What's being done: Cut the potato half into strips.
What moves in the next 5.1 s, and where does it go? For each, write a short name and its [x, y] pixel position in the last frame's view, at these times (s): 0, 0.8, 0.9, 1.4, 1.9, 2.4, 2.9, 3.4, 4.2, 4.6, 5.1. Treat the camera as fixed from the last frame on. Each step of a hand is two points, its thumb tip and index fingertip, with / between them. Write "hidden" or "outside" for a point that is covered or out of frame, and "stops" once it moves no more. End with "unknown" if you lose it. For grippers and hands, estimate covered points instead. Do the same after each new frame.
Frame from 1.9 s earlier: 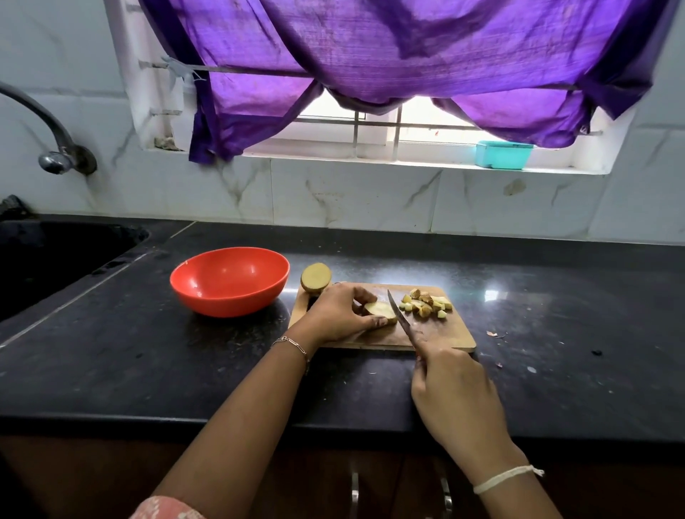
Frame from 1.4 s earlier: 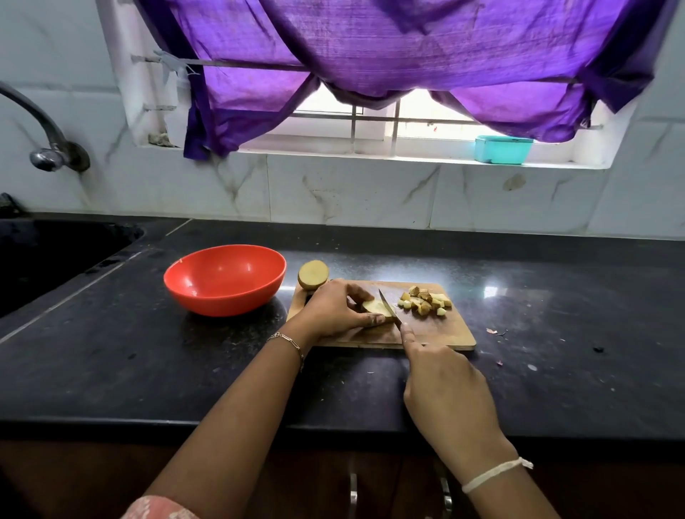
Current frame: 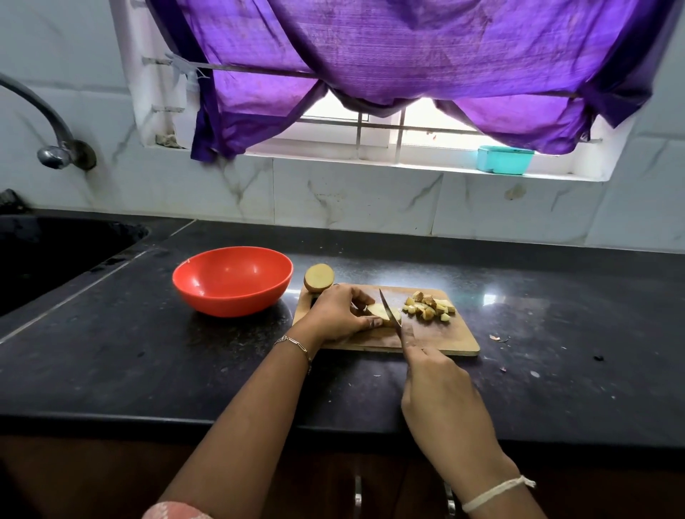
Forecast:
red-handled knife: [395, 322] [383, 315] [383, 316] [393, 319] [387, 316] [400, 321] [384, 320] [382, 317] [378, 318] [378, 315] [378, 310]
right hand: [414, 359]/[410, 300] [401, 345]/[392, 297] [401, 345]/[392, 297] [415, 351]/[402, 303] [408, 345]/[395, 298] [428, 355]/[411, 299] [407, 355]/[396, 301] [410, 352]/[399, 299] [400, 346]/[385, 298] [394, 337]/[381, 306] [401, 336]/[385, 313]

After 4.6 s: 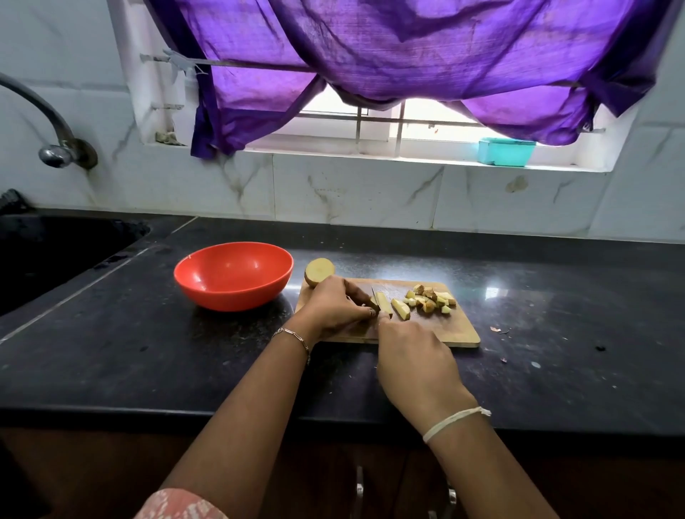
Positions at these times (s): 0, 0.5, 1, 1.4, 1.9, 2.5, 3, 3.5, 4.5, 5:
red-handled knife: [378, 307] [378, 303] [378, 304] [379, 304] [378, 302] [393, 314] [418, 291] [422, 298] stops
thick potato slice: [380, 304] [380, 301] [380, 302] [381, 303] [383, 303] [382, 303] [384, 303] [386, 301] [398, 306] [389, 311]
left hand: [373, 310]/[370, 301] [375, 304]/[371, 300] [375, 303]/[371, 299] [374, 304]/[370, 300] [375, 309]/[372, 303] [373, 301]/[366, 286] [399, 313]/[392, 287] [395, 301]/[393, 287] [418, 312]/[393, 296] [388, 305]/[388, 299]
right hand: [394, 329]/[381, 298] [400, 328]/[385, 306] [402, 337]/[386, 288] [401, 336]/[381, 291] [405, 331]/[384, 297] [405, 326]/[410, 315] [428, 307]/[422, 310] [433, 312]/[430, 318] [440, 311]/[433, 315] [438, 315]/[429, 302]

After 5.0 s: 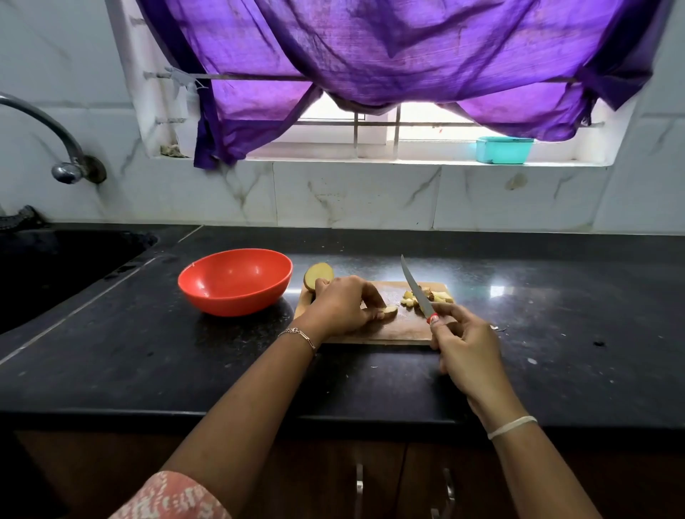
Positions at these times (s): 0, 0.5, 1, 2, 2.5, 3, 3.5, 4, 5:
red-handled knife: [422, 300] [416, 317] [408, 317] [398, 314] [408, 325] [408, 320] [397, 315] [408, 319] [404, 310]
right hand: [433, 314]/[424, 302] [433, 339]/[416, 306] [429, 342]/[412, 305] [419, 347]/[399, 298] [424, 344]/[411, 308] [427, 339]/[410, 305] [426, 336]/[400, 297] [424, 342]/[412, 299] [425, 341]/[409, 293]

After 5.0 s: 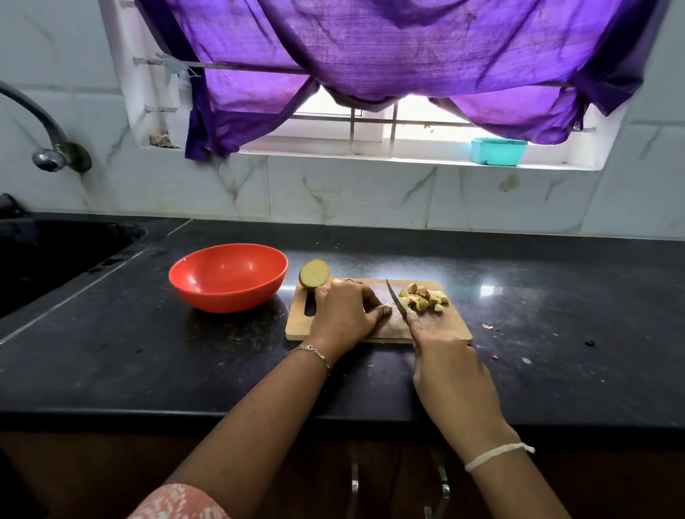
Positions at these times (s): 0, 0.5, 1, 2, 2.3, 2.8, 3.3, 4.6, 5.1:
potato strip: hidden hidden hidden [351, 293] [363, 299] [381, 307] stops
left hand: [390, 300]/[380, 302] [387, 300]/[381, 301] [389, 302]/[382, 304] [349, 296]/[343, 290] [361, 296]/[355, 291] [375, 301]/[370, 297] [382, 304]/[373, 300] [373, 307]/[370, 299] [377, 307]/[371, 300]
right hand: [423, 341]/[408, 292] [416, 340]/[398, 296] [415, 328]/[395, 290] [418, 330]/[412, 311] [424, 334]/[409, 304] [430, 334]/[412, 300] [421, 338]/[402, 303] [421, 335]/[403, 290] [416, 339]/[401, 292]

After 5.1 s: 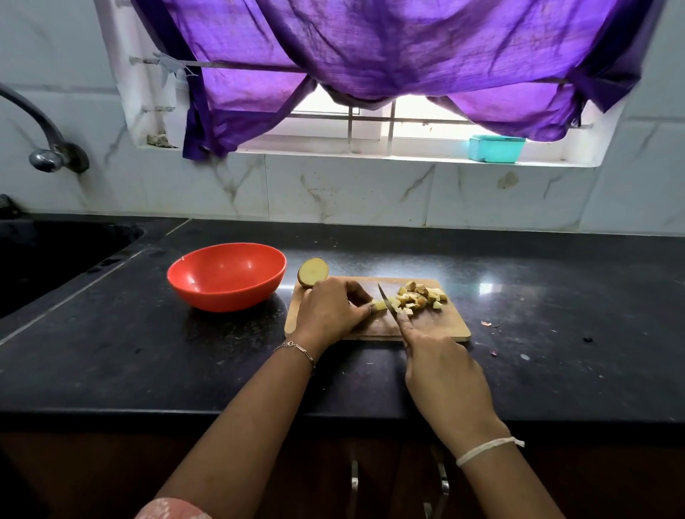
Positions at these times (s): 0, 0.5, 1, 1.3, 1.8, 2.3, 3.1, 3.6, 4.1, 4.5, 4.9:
red-handled knife: [392, 309] [390, 302] [377, 303] [384, 304] [380, 310] [372, 305] [395, 305] [379, 311] [376, 306] [379, 307] [391, 320]
left hand: [376, 305]/[370, 298] [381, 305]/[370, 301] [379, 305]/[371, 301] [377, 305]/[370, 301] [373, 306]/[367, 299] [373, 305]/[366, 301] [374, 305]/[370, 296] [374, 305]/[368, 303] [372, 304]/[368, 301] [374, 302]/[368, 300] [345, 287]/[350, 283]
right hand: [415, 337]/[400, 290] [412, 323]/[394, 281] [405, 328]/[387, 292] [413, 327]/[394, 287] [403, 337]/[388, 289] [398, 329]/[381, 288] [412, 327]/[399, 282] [396, 336]/[384, 292] [397, 327]/[380, 291] [403, 330]/[383, 290] [401, 328]/[400, 323]

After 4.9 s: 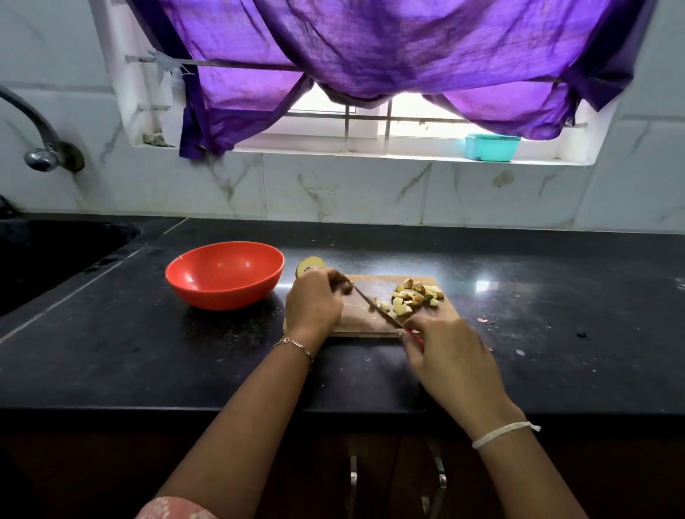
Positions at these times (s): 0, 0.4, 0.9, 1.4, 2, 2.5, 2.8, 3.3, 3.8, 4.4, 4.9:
red-handled knife: [389, 317] [398, 310] [402, 302] [401, 309] [389, 312] [381, 305] [385, 312] [373, 302] [379, 307] [377, 308] [372, 304]
potato strip: hidden [336, 283] [341, 284] [368, 304] [375, 306] [372, 307] stops
left hand: [342, 285]/[347, 280] [334, 286]/[325, 274] [334, 287]/[339, 283] [372, 305]/[367, 297] [374, 306]/[374, 299] [372, 306]/[371, 303] [369, 305]/[365, 307] [372, 301]/[366, 302] [370, 302]/[366, 304] stops
right hand: [399, 324]/[398, 319] [411, 317]/[415, 318] [409, 310]/[413, 320] [413, 330]/[400, 295] [407, 337]/[397, 292] [399, 325]/[384, 283] [401, 334]/[391, 290] [392, 325]/[378, 287] [398, 334]/[384, 289] [394, 333]/[382, 289] [390, 322]/[374, 285]

